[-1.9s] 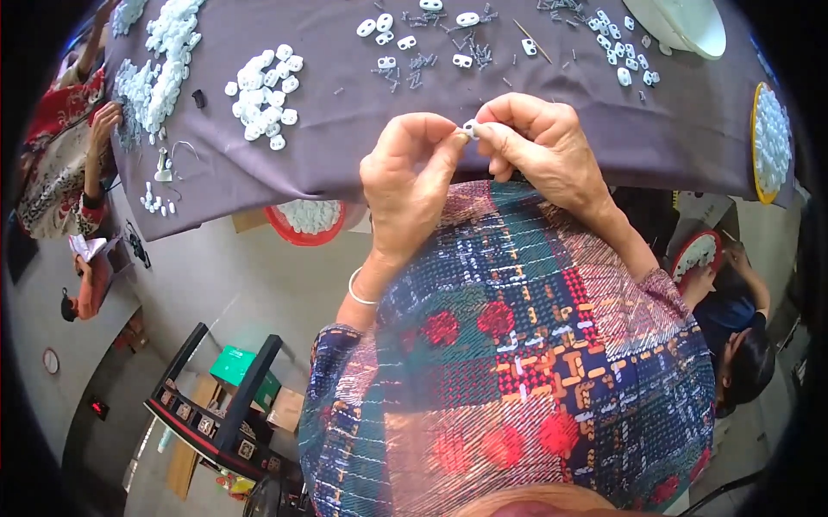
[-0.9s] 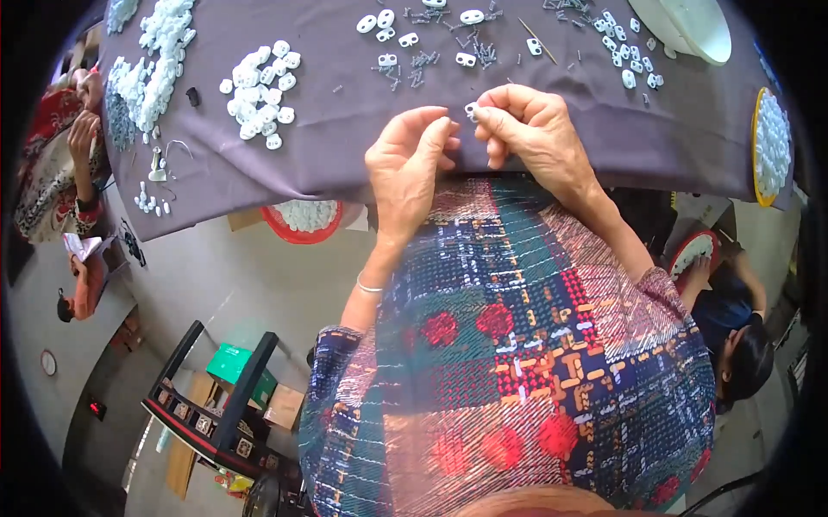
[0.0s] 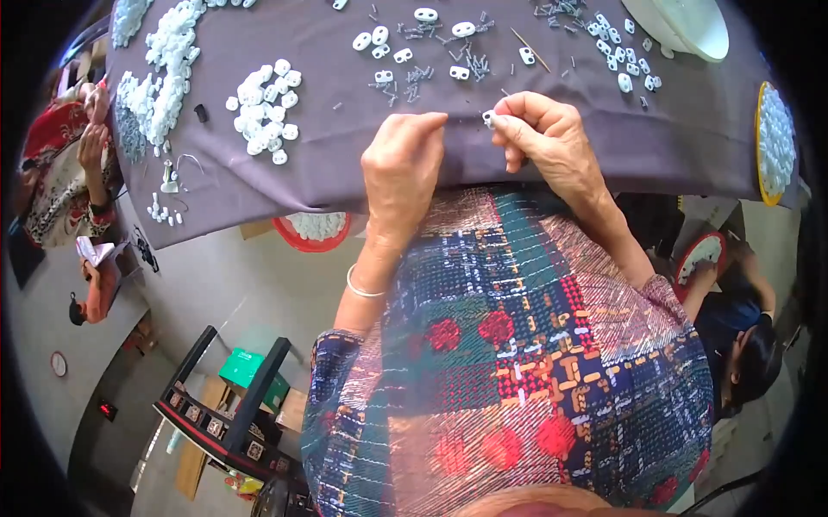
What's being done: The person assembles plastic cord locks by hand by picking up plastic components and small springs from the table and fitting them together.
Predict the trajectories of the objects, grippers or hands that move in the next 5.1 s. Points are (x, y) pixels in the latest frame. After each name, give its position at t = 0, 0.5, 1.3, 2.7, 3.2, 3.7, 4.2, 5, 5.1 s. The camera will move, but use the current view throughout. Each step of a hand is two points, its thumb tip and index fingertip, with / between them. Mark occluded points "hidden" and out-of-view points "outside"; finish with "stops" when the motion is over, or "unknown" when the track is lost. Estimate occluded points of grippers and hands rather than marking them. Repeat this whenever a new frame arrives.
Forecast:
small white cord lock plunger: (490, 118) (482, 123) (466, 133) (457, 132) (456, 126) (460, 122) (459, 121) (463, 115) (463, 115)
small gray metal spring: (460, 138) (445, 131) (456, 137) (455, 142) hidden hidden hidden (463, 126) (463, 126)
left hand: (437, 129)/(438, 118) (433, 135)/(432, 126) (446, 145)/(442, 129) (444, 141)/(435, 128) (439, 138)/(435, 125) (446, 129)/(453, 126) (448, 127)/(454, 122) (434, 119)/(447, 120) (437, 119)/(448, 120)

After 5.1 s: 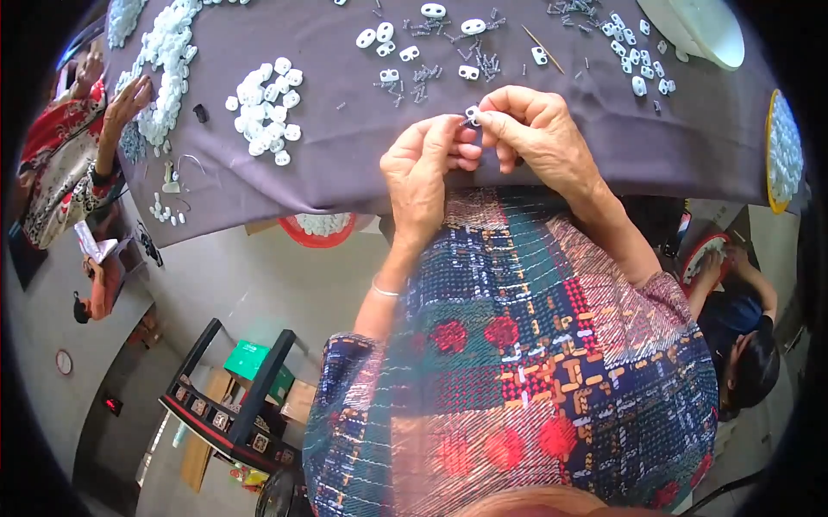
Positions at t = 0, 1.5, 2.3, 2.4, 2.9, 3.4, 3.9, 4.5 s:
small white cord lock plunger: (472, 115) (489, 107) (503, 94) (504, 93) (498, 104) (491, 117) (486, 128) (478, 138)
white oval cord lock housing: (474, 26) (474, 26) (454, 109) (443, 118) (465, 112) (466, 131) (468, 140) (469, 145)
small gray metal spring: (463, 123) (477, 114) (493, 99) (493, 99) (487, 111) (480, 125) (477, 134) hidden
left hand: (445, 120)/(457, 119) (446, 116)/(441, 108) (444, 115)/(433, 104) (438, 134)/(431, 123) (467, 121)/(453, 109) (451, 135)/(452, 120) (454, 144)/(454, 130) (459, 148)/(459, 137)
right hand: (481, 112)/(477, 119) (493, 104)/(490, 113) (509, 95)/(504, 98) (510, 93)/(505, 96) unknown

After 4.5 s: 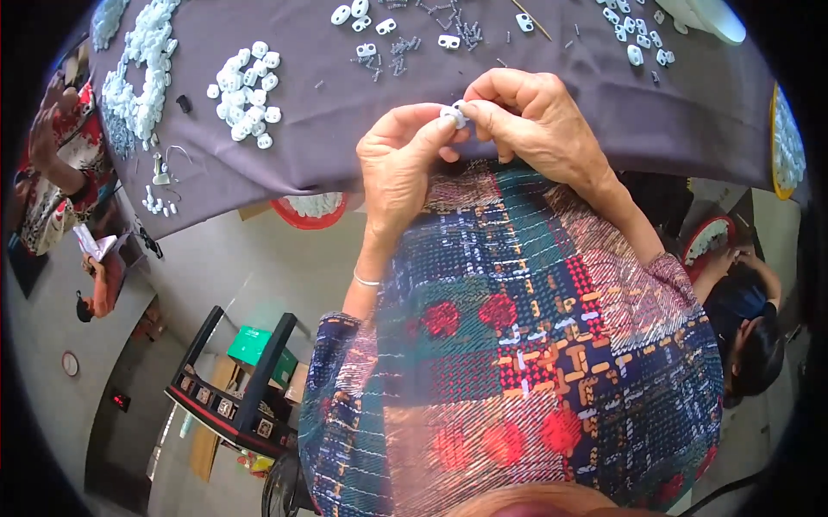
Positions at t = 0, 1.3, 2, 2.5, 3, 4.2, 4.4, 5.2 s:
small white cord lock plunger: (462, 109) (457, 112) (436, 100) (448, 109) (451, 117) (448, 120) (448, 118) (447, 107)
white oval cord lock housing: (453, 116) (451, 117) (432, 107) (441, 105) (444, 113) stops
left hand: (442, 120)/(443, 109) (445, 118)/(443, 109) (414, 107)/(422, 102) (416, 107)/(425, 104) (425, 116)/(432, 115) (425, 116)/(431, 116) (427, 117)/(431, 117) (422, 113)/(432, 109)
right hand: (469, 106)/(465, 110) (462, 105)/(460, 115) (444, 111)/(448, 88) (449, 120)/(463, 101) (455, 126)/(464, 114) (453, 132)/(452, 118) (453, 132)/(451, 118) (448, 103)/(452, 110)

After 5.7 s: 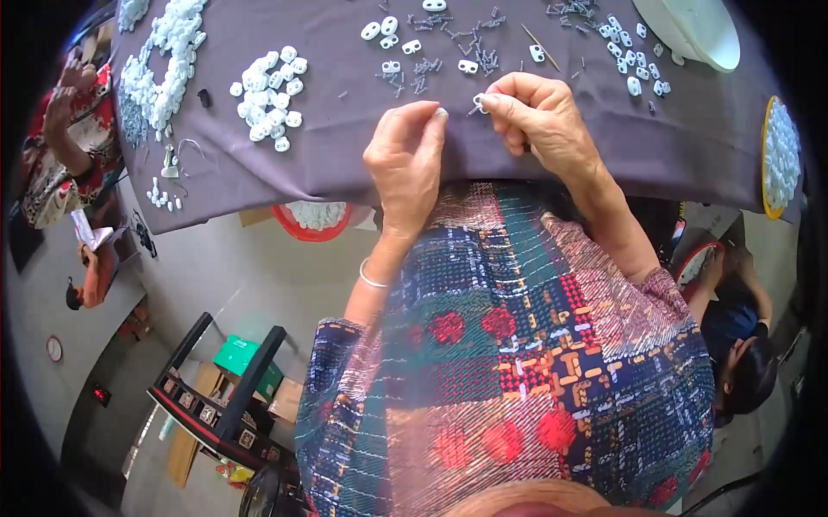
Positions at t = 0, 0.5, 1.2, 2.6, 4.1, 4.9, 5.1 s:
small white cord lock plunger: (480, 101) (469, 109) (464, 112) (472, 100) (493, 90) (473, 113) (469, 117)
white oval cord lock housing: (441, 112) (441, 101) (441, 101) (441, 101) (450, 106) (448, 127) (451, 130)
small gray metal spring: (472, 111) (463, 117) hidden (461, 106) (481, 95) (462, 122) (462, 126)
left hand: (440, 117)/(432, 107) (453, 122)/(458, 119) (452, 125)/(451, 120) (425, 102)/(456, 104) (447, 111)/(436, 103) (435, 129)/(440, 118) (439, 132)/(443, 121)
right hand: (486, 96)/(485, 106) (475, 105)/(472, 112) (472, 114)/(468, 114) (480, 98)/(473, 101) (498, 91)/(494, 94) (479, 116)/(480, 119) (477, 119)/(477, 123)

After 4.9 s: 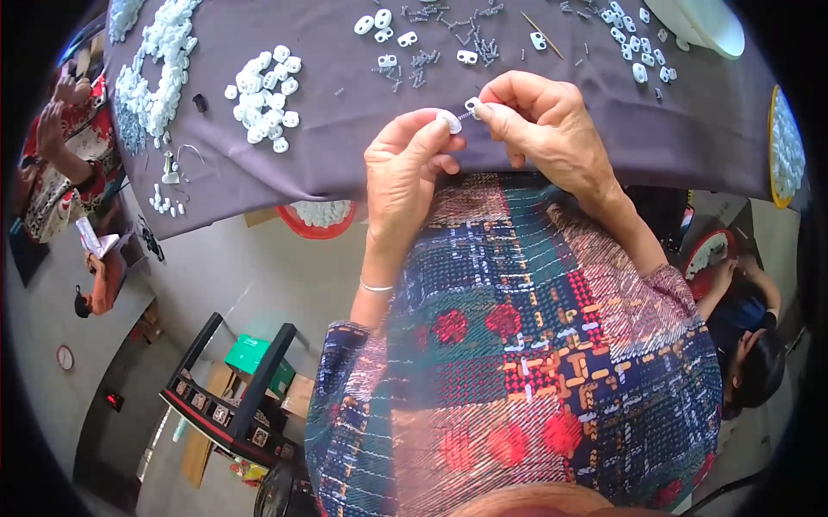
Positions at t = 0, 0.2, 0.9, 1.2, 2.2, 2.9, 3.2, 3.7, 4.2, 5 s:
small white cord lock plunger: (474, 106) (470, 111) (470, 117) (468, 120) (461, 123) (462, 122) (461, 116) (458, 112) (455, 109) (451, 114)
right hand: (481, 109)/(481, 112) (478, 112)/(479, 117) (479, 116)/(478, 116) (475, 121)/(474, 124) (469, 123)/(466, 130) (469, 120)/(470, 129) (467, 114)/(468, 124) (462, 112)/(464, 121) (465, 105)/(467, 102) (457, 113)/(457, 115)

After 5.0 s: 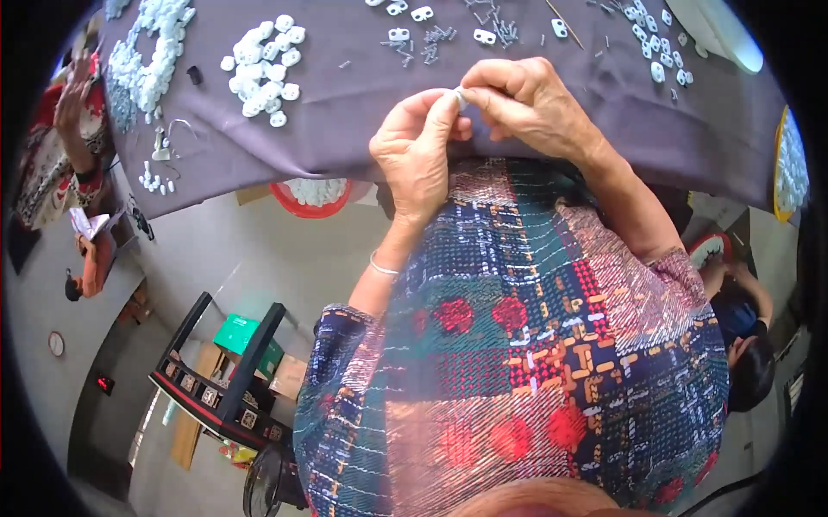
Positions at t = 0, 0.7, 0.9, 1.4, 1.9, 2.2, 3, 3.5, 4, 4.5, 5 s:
small white cord lock plunger: (462, 93) (462, 93) (465, 92) (469, 89) (467, 94) (468, 97) (468, 96) (468, 101) (472, 104) (474, 104) (471, 110)
left hand: (448, 98)/(448, 93) (433, 95)/(444, 90) (437, 96)/(447, 91) (451, 98)/(455, 90) (453, 103)/(454, 95) (455, 104)/(455, 98) (447, 94)/(451, 90) (443, 90)/(448, 91) (450, 91)/(455, 94) (450, 102)/(462, 101) (451, 104)/(461, 106)
right hand: (469, 92)/(468, 94) (468, 105)/(462, 80) (474, 102)/(463, 76) (479, 85)/(475, 84) (476, 91)/(473, 93) (478, 95)/(476, 101) (476, 109)/(471, 86) (473, 109)/(468, 86) (474, 112)/(480, 91) (474, 109)/(483, 98) (472, 117)/(484, 106)

